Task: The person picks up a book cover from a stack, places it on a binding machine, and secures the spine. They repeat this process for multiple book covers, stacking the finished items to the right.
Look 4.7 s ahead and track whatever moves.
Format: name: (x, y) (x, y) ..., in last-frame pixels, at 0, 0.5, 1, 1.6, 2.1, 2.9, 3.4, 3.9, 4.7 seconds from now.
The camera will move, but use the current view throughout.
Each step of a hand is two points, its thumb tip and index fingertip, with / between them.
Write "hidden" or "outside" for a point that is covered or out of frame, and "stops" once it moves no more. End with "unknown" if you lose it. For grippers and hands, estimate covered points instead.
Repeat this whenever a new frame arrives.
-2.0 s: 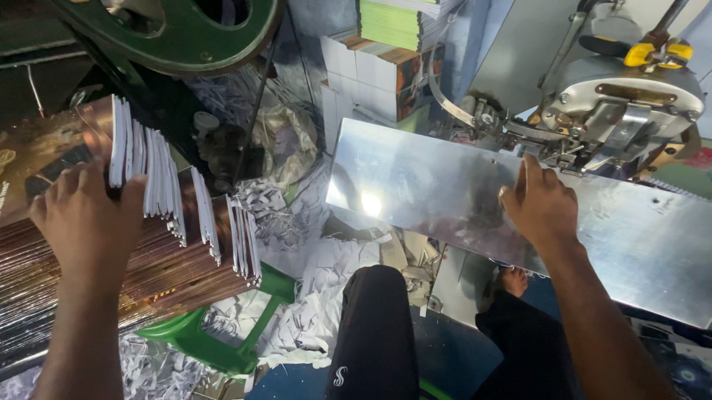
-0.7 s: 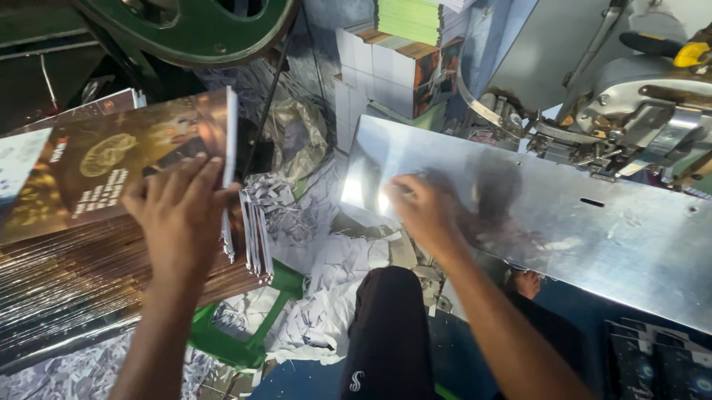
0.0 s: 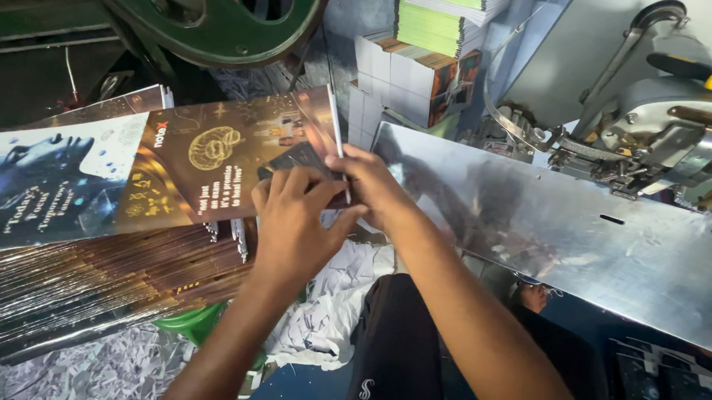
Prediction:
blue and brown glossy notebook with cover: (139, 176) (157, 178) (163, 179) (165, 177) (211, 181) (289, 160) (308, 140) (323, 132) (325, 144)
left hand: (358, 216)/(338, 189) (273, 110)/(255, 104) (281, 116)/(260, 102) (278, 108)/(260, 99) (293, 116)/(273, 98) (84, 95)/(94, 113) (77, 68)/(102, 76) (92, 55)/(119, 51) (121, 24)/(135, 10)
right hand: (332, 160)/(323, 154) (357, 166)/(356, 150) (367, 171)/(361, 158) (361, 195)/(348, 194) (394, 203)/(386, 197) (462, 215)/(456, 213) (479, 208)/(470, 209) (506, 199)/(480, 206) (539, 246)/(515, 238)

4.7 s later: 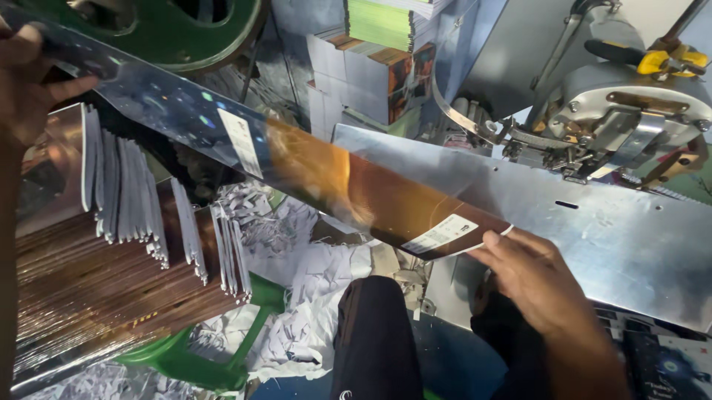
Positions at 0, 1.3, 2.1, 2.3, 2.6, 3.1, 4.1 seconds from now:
blue and brown glossy notebook with cover: (273, 156) (307, 156) (375, 187) (388, 191) (401, 194) (432, 201) (439, 204)
left hand: (36, 46)/(52, 29) (172, 77)/(173, 75) (255, 120)/(255, 120) (266, 123)/(266, 124) (277, 123)/(280, 124) (305, 129)/(304, 132) (312, 133)/(306, 121)
right hand: (498, 238)/(476, 232) (459, 174)/(453, 174) (535, 184)/(534, 201) (551, 187)/(551, 205) (565, 192)/(565, 216) (609, 204)/(628, 218) (609, 215)/(621, 185)

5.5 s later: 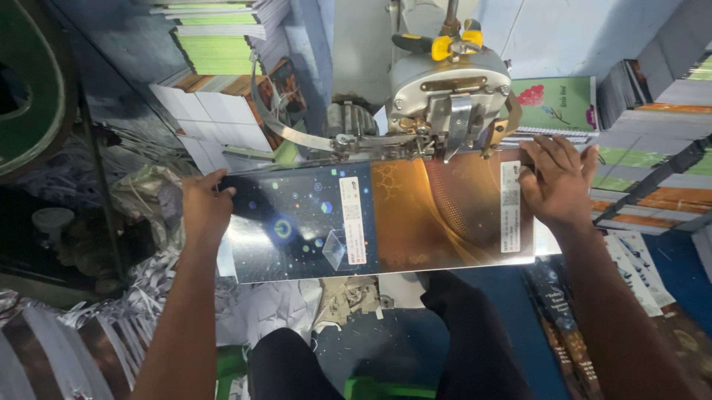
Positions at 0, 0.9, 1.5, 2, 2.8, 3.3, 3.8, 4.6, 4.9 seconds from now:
blue and brown glossy notebook with cover: (376, 218) (408, 214) (410, 214) (443, 213) (464, 213) (490, 210) (519, 209) (552, 206) (558, 203)
left hand: (232, 192)/(223, 170) (264, 188)/(254, 165) (263, 192)/(255, 177) (295, 198)/(292, 176) (314, 200)/(311, 178) (341, 203)/(344, 176) (365, 201)/(368, 174) (395, 213)/(395, 181) (399, 214)/(401, 183)
right hand: (524, 175)/(527, 145) (557, 169)/(561, 139) (556, 166)/(563, 142) (453, 177)/(463, 147) (470, 174)/(490, 150) (461, 178)/(469, 149) (487, 176)/(499, 149) (458, 183)/(469, 147) (466, 182)/(480, 151)

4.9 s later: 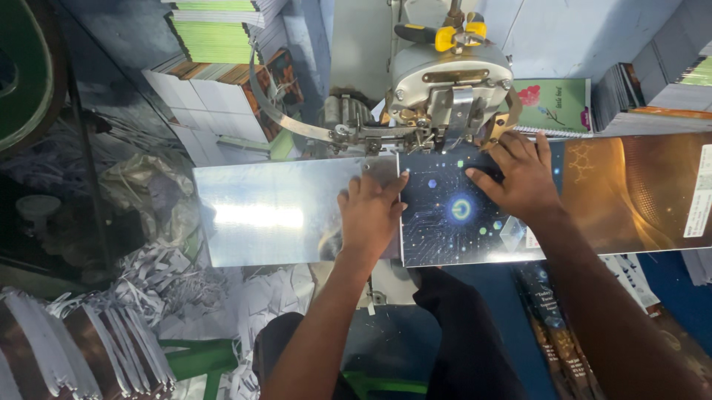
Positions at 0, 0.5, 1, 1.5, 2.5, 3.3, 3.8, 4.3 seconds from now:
blue and brown glossy notebook with cover: (564, 200) (573, 199) (572, 198) (579, 200) outside (655, 315) (681, 309) (681, 309)
left hand: (403, 208)/(406, 176) (411, 206)/(415, 176) (413, 207)/(416, 176) (413, 207)/(413, 172) (418, 217)/(412, 175) (414, 220)/(409, 177) stops
right hand: (472, 177)/(486, 147) (480, 177)/(496, 146) (518, 180)/(514, 137) (586, 172)/(565, 133) outside (648, 317)/(648, 300) (659, 288)/(664, 290) (658, 228)/(659, 231)

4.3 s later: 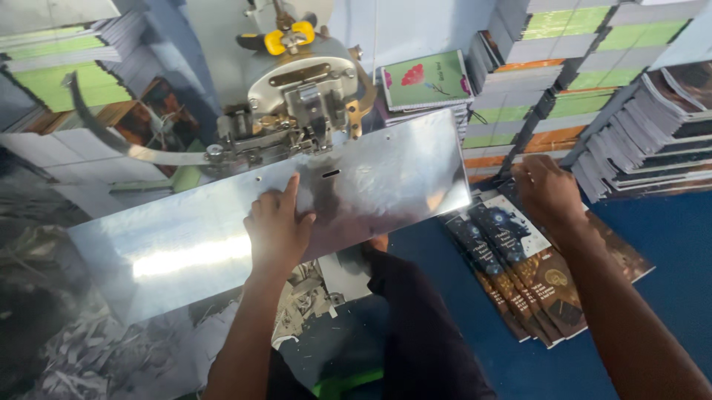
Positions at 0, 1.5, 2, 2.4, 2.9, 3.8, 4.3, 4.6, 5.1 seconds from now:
left hand: (312, 218)/(295, 176) (216, 251)/(197, 219) (133, 299)/(90, 262) outside outside outside outside outside outside
right hand: (519, 169)/(523, 171) (226, 218)/(201, 183) (207, 216)/(196, 178) (210, 214)/(201, 176) (211, 217)/(200, 181) (214, 210)/(205, 174) (65, 297)/(79, 287) outside (39, 308)/(27, 300)

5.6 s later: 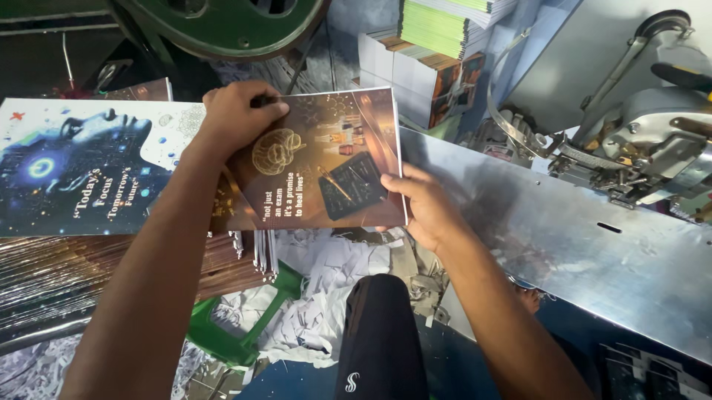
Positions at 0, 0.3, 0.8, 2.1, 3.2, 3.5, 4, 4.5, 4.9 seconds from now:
blue and brown glossy notebook with cover: (200, 167) (201, 167) (201, 169) (312, 184) (340, 170) (341, 179) (319, 150) (305, 101) (326, 113)
left hand: (285, 109)/(276, 102) (285, 109)/(275, 101) (278, 105)/(269, 95) (184, 81)/(149, 88) (122, 57)/(132, 44) (139, 48)/(143, 38) (146, 16)/(154, 1) (169, 9)/outside (200, 26)/(205, 19)
right hand: (389, 179)/(375, 169) (388, 182)/(375, 175) (383, 185)/(388, 149) (479, 242)/(470, 245) (508, 246)/(487, 228) (551, 251)/(498, 258) (519, 261)/(499, 265) (484, 212)/(472, 208) (486, 183)/(477, 197)

